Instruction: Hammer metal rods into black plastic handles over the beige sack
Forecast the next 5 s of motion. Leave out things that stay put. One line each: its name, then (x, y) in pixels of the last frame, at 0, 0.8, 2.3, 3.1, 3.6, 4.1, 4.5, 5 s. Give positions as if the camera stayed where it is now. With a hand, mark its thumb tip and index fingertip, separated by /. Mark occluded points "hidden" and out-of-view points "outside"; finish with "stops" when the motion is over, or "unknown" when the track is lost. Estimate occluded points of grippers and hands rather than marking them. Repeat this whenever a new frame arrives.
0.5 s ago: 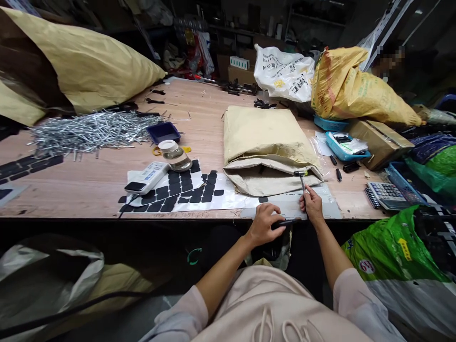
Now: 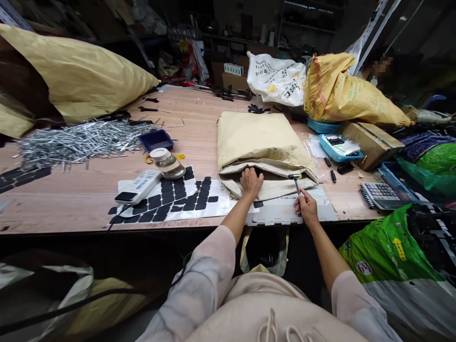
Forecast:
small hammer with yellow tip: (298, 189) (292, 191) (297, 189) (297, 189) (296, 188) (297, 189) (297, 189) (286, 191)
black plastic handle: hidden (272, 190) (273, 196) (274, 201) hidden hidden hidden hidden
left hand: (260, 174)/(256, 173) (272, 192)/(271, 188) (274, 200)/(273, 196) (279, 203)/(280, 201) (271, 169)/(267, 170) (277, 175)/(273, 176) (269, 191)/(269, 187) (271, 192)/(269, 188)
right hand: (298, 193)/(297, 188) (293, 198)/(291, 190) (298, 194)/(297, 188) (298, 194)/(297, 188) (297, 194)/(295, 188) (297, 193)/(295, 190) (297, 194)/(294, 192) (289, 198)/(286, 189)

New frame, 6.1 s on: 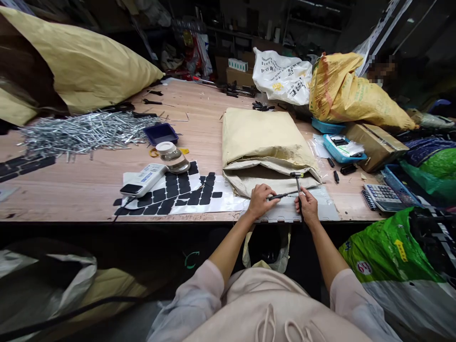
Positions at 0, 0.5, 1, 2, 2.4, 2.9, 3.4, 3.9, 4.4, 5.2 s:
small hammer with yellow tip: (299, 188) (298, 188) (298, 187) (291, 188) (288, 189) (299, 188) (299, 187) (298, 187) (298, 186) (294, 190)
left hand: (278, 199)/(276, 196) (275, 189)/(276, 185) (272, 172)/(271, 173) (275, 189)/(274, 186) (275, 189)/(274, 186) (276, 188)/(275, 186) (279, 241)/(281, 236) (261, 169)/(257, 170) (258, 169)/(257, 171) (277, 188)/(276, 185)

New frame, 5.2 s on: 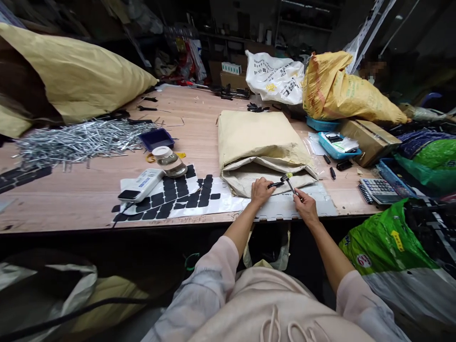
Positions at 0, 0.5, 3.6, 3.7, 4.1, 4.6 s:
left hand: (275, 187)/(275, 184) (275, 186)/(275, 183) (292, 171)/(291, 169) (290, 173)/(288, 174) (282, 178)/(278, 180) (272, 182)/(273, 171)

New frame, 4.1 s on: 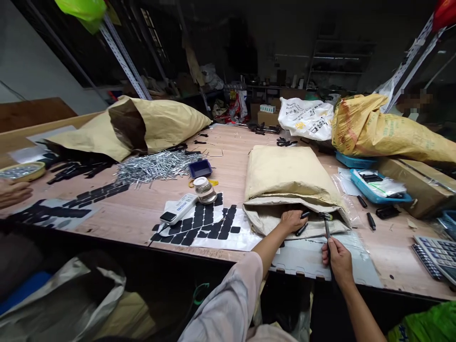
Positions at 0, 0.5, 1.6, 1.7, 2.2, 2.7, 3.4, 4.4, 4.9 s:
small hammer with yellow tip: (328, 233) (328, 233) (328, 233) (327, 233) (328, 232) (330, 235) (315, 242) (334, 234) (332, 234)
bunch of black plastic handles: (303, 224) (297, 223) (295, 220) stops
black plastic handle: hidden hidden (292, 233) (292, 233) (293, 233) (297, 236) (296, 231) (296, 230) (296, 298)
left hand: (307, 218)/(303, 219) (296, 224)/(297, 211) (293, 237)/(296, 229) (292, 237)/(295, 227) (294, 238)/(294, 230) (294, 238)/(295, 231) (294, 235)/(294, 232) (296, 235)/(294, 234) (296, 304)/(298, 291)
right hand: (327, 238)/(324, 240) (327, 238)/(324, 240) (326, 238)/(324, 241) (327, 238)/(324, 241) (327, 238)/(324, 242) (326, 239)/(325, 241) (318, 257)/(315, 241) (331, 241)/(332, 232) (331, 241)/(330, 232)

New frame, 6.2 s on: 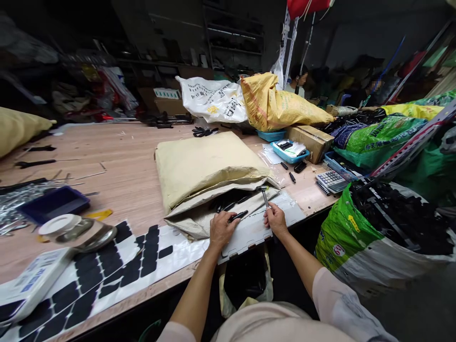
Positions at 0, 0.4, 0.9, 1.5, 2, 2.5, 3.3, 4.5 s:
small hammer with yellow tip: (266, 200) (263, 206) (255, 216) (252, 218) (267, 203) (267, 201) (266, 201) (263, 208)
black plastic handle: (239, 216) (240, 217) (239, 216) (238, 217) (246, 226) hidden hidden hidden
left hand: (238, 219)/(237, 215) (240, 220)/(238, 217) (240, 220)/(239, 217) (240, 220)/(239, 217) (245, 231)/(244, 227) (243, 239)/(242, 229) (238, 221)/(237, 218) (239, 223)/(238, 219)
right hand: (266, 208)/(265, 202) (264, 214)/(263, 206) (261, 226)/(255, 217) (258, 225)/(253, 217) (267, 209)/(267, 203) (267, 209)/(266, 203) (267, 209)/(266, 203) (264, 218)/(263, 209)

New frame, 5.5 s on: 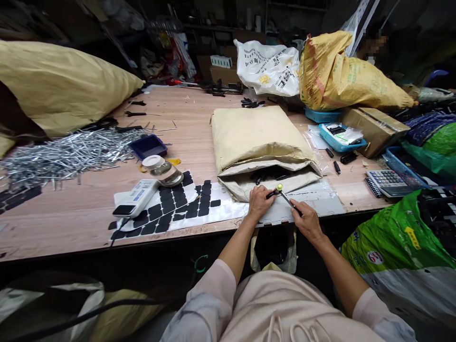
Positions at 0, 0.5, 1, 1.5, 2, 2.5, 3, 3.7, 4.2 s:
small hammer with yellow tip: (287, 199) (306, 184) (306, 183) (305, 184) (291, 194) (289, 195) (299, 186) (304, 185) (304, 184)
black plastic handle: (272, 193) (280, 218) hidden hidden hidden hidden hidden hidden hidden
black plastic handle: hidden hidden (259, 179) (275, 190) (274, 190) (274, 191) (276, 190) hidden hidden
left hand: (274, 195)/(275, 192) (281, 219)/(281, 214) (262, 180)/(259, 178) (273, 194)/(273, 190) (275, 193)/(274, 190) (275, 193)/(275, 190) (275, 193)/(275, 191) (282, 219)/(282, 211) (256, 181)/(255, 180)
right hand: (294, 207)/(289, 198) (306, 189)/(304, 184) (306, 189)/(303, 185) (306, 189)/(304, 184) (297, 202)/(293, 194) (295, 205)/(290, 196) (300, 193)/(299, 186) (304, 190)/(302, 186) (305, 190)/(302, 185)

